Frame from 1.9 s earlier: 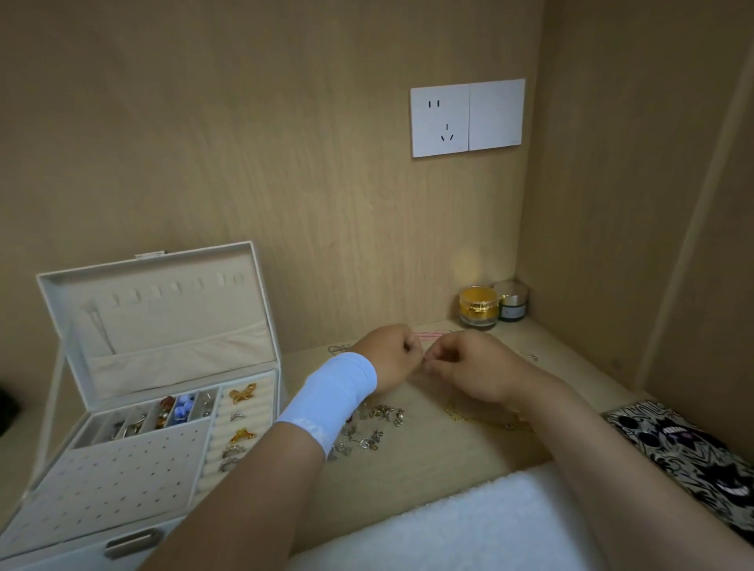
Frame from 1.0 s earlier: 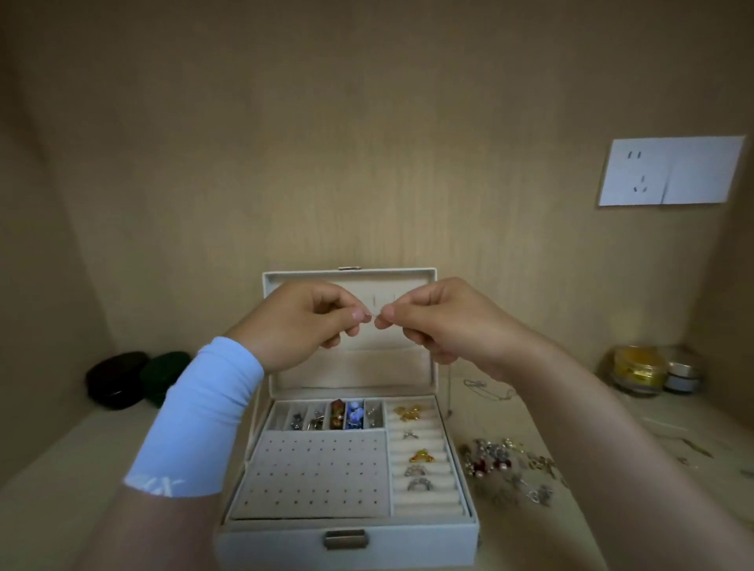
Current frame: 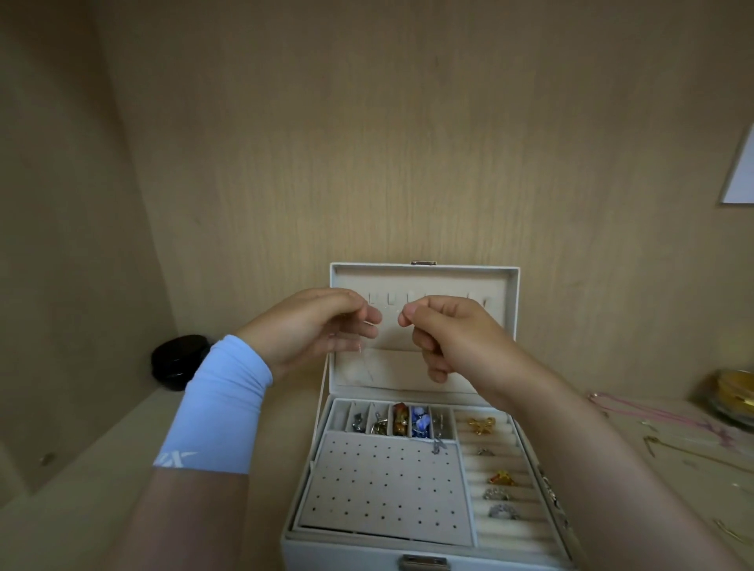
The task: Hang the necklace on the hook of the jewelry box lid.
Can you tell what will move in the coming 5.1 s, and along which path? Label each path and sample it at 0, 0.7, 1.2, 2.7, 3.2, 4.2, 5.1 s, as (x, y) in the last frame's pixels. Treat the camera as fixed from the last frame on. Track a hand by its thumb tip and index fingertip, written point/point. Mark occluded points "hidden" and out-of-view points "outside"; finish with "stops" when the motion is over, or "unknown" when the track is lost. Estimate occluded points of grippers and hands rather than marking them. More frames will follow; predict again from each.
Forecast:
thin silver necklace with small dark pendant: (436, 424) (368, 300) (374, 317) (381, 308) (384, 328) (370, 323) (375, 319)
left hand: (364, 302)/(366, 320) (347, 294)/(338, 326) (373, 318)/(377, 337) (419, 336)/(425, 342) (370, 346)/(378, 341) (361, 363)/(370, 354) (407, 348)/(410, 340)
right hand: (407, 310)/(401, 329) (381, 279)/(384, 290) (378, 336)/(380, 354) (398, 358)/(399, 366) (410, 317)/(406, 329) (374, 359)/(369, 359) (426, 334)/(412, 330)

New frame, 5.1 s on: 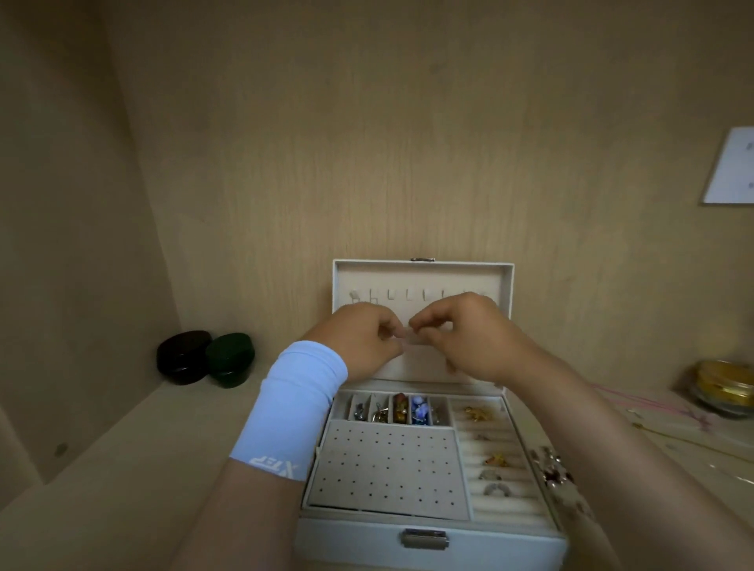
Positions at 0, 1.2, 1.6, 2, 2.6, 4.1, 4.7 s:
thin silver necklace with silver charm: hidden hidden (561, 409) (594, 407) (545, 390) (393, 385) (409, 396)
left hand: (406, 340)/(408, 333) (543, 399)/(540, 401) (555, 398)/(543, 407) (586, 361)/(594, 374) (516, 343)/(524, 344) (396, 358)/(389, 377) (417, 331)/(416, 351)
right hand: (423, 327)/(410, 323) (590, 411)/(585, 404) (563, 415)/(560, 408) (590, 365)/(587, 377) (529, 326)/(524, 345) (404, 368)/(401, 372) (426, 312)/(424, 325)

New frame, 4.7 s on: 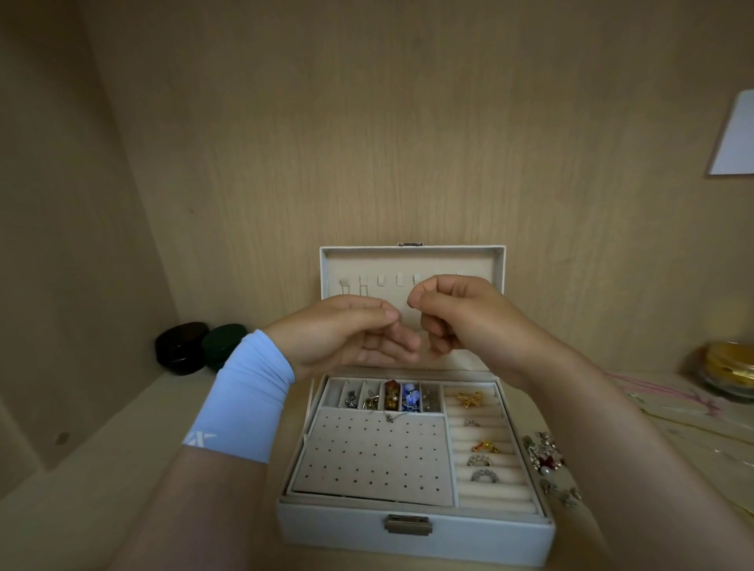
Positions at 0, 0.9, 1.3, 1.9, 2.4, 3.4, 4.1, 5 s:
thin silver necklace with silver charm: (395, 383) (377, 281) (382, 295) (371, 277) (382, 297) (398, 285) (379, 295) (382, 306)
left hand: (403, 317)/(402, 337) (354, 283)/(350, 310) (359, 295)/(351, 320) (345, 272)/(342, 300) (381, 302)/(375, 321) (433, 333)/(439, 342) (367, 312)/(377, 316) (370, 343)/(377, 337)
right hand: (412, 298)/(410, 310) (391, 262)/(394, 275) (387, 294)/(397, 306) (394, 256)/(401, 272) (381, 316)/(383, 336) (418, 286)/(407, 297) (408, 294)/(401, 304) (386, 325)/(381, 323)

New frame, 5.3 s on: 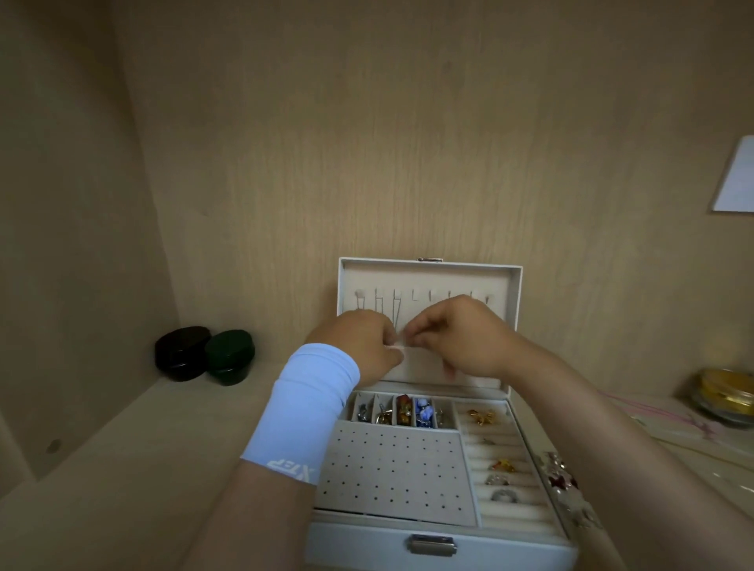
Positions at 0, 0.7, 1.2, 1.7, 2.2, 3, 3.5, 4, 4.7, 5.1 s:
gold necklace with colored beads: hidden outside outside outside outside (521, 325) (402, 349) (418, 279) (417, 290) (414, 287)
left hand: (401, 347)/(398, 338) (630, 434)/(628, 435) (695, 486)/(700, 485) (699, 473)/(671, 476) (692, 388)/(714, 409) (421, 245)/(414, 262) (387, 275)/(390, 288) (388, 260)/(377, 287) (398, 286)/(386, 315) (399, 288)/(392, 322)
right hand: (419, 335)/(406, 337) (680, 465)/(666, 458) (711, 495)/(723, 496) (716, 508)/(705, 494) (704, 432)/(697, 447) (442, 274)/(421, 301) (420, 276)/(402, 293) (432, 290)/(421, 307) (428, 285)/(428, 292) (431, 281)/(434, 286)

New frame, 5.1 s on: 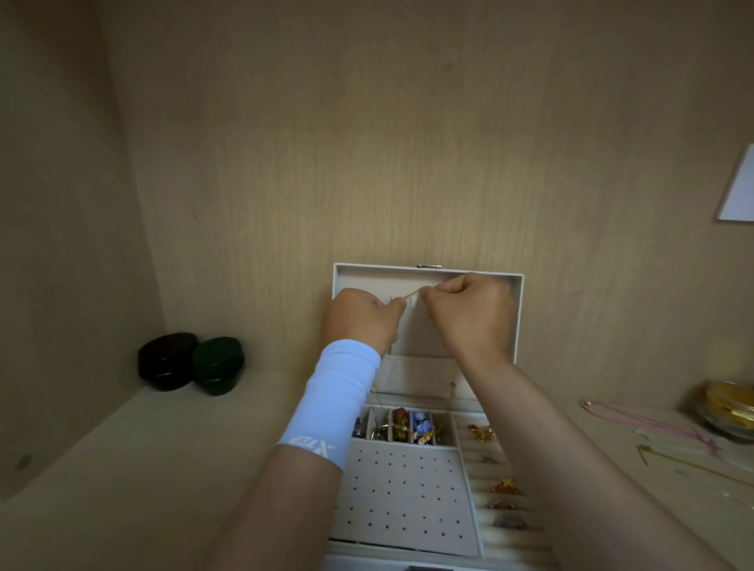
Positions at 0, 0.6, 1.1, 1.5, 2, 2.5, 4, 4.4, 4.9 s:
gold necklace with colored beads: (413, 295) (416, 327) (432, 327) (437, 333) (433, 378) (427, 331) (414, 324) stops
gold necklace with curved gold pendant: (693, 464) (693, 464) (693, 464) (693, 464) (693, 464) (693, 464) (693, 464) (693, 464) (645, 451)
left hand: (396, 296)/(389, 331) (411, 338)/(416, 359) (407, 338)/(410, 351) (445, 345)/(460, 362) (444, 331)/(458, 345) (399, 347)/(402, 345) (566, 386)/(564, 384) (660, 435)/(656, 437) (632, 429)/(619, 432)
right hand: (429, 288)/(433, 294) (417, 351)/(414, 365) (427, 339)/(428, 353) (447, 318)/(447, 340) (421, 367)/(425, 376) (438, 303)/(437, 316) (621, 377)/(613, 373) (690, 445)/(683, 443) (668, 462)/(660, 445)

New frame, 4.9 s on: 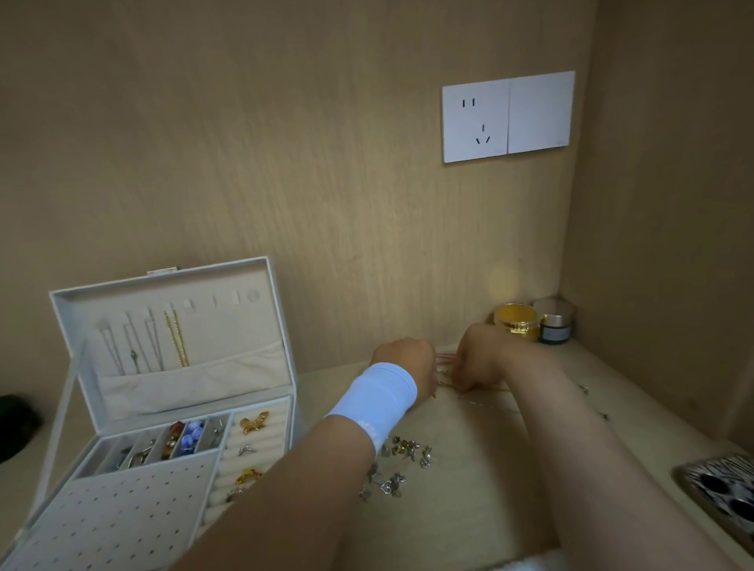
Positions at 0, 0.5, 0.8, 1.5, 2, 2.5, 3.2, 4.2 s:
gold necklace with curved gold pendant: (443, 386) (461, 393) (374, 360) (122, 373) (144, 430) (186, 427) (188, 326) (170, 332)
left hand: (427, 370)/(423, 375) (402, 321)/(409, 333) (316, 292)/(321, 301) (105, 306)/(91, 331) (111, 344)/(102, 368) (161, 338)/(161, 357) (160, 305)/(153, 336) (172, 324)/(192, 345)
right hand: (455, 391)/(458, 377) (417, 356)/(411, 360) (354, 314)/(343, 325) (116, 351)/(119, 366) (136, 342)/(121, 362) (171, 327)/(173, 338) (191, 283)/(193, 292) (170, 381)/(173, 384)

